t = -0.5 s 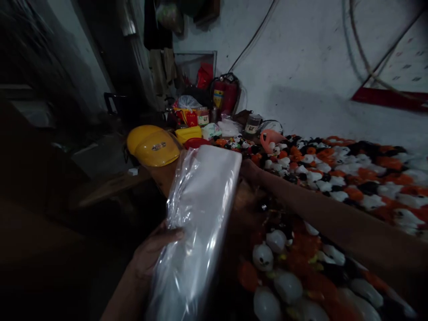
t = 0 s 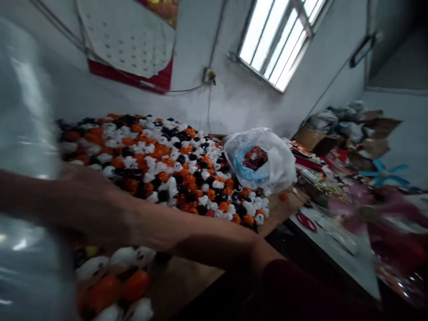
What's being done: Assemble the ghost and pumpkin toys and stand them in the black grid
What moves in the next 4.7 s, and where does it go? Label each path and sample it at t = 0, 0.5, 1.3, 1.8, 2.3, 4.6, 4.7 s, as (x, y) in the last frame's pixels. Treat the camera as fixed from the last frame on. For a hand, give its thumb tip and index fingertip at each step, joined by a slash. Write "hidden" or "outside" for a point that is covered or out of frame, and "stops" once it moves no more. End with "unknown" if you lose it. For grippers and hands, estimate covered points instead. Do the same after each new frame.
stack of clear plastic bags: outside (294, 208) (298, 216) (277, 205) (276, 199) (284, 201) (284, 201)

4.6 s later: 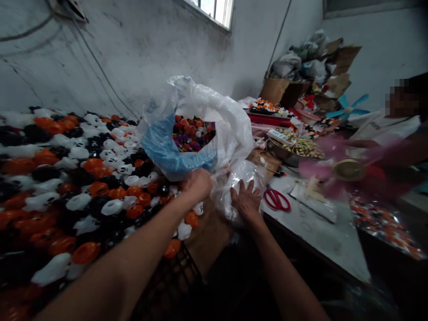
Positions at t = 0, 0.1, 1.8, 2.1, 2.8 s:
left hand: (212, 183)/(207, 189) (207, 172)/(201, 181) unknown
right hand: (233, 188)/(242, 181) (233, 188)/(242, 180) outside/(14, 74) outside unknown

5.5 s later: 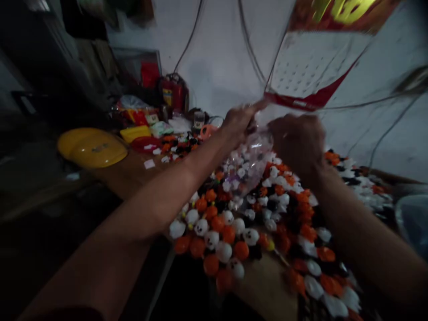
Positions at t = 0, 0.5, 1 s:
single clear plastic bag: (249, 159) (238, 152) (195, 148)
left hand: (267, 105)/(254, 116) (292, 91)/(283, 102) (161, 151)/(162, 145)
right hand: (276, 132)/(272, 140) (260, 125)/(296, 88) unknown

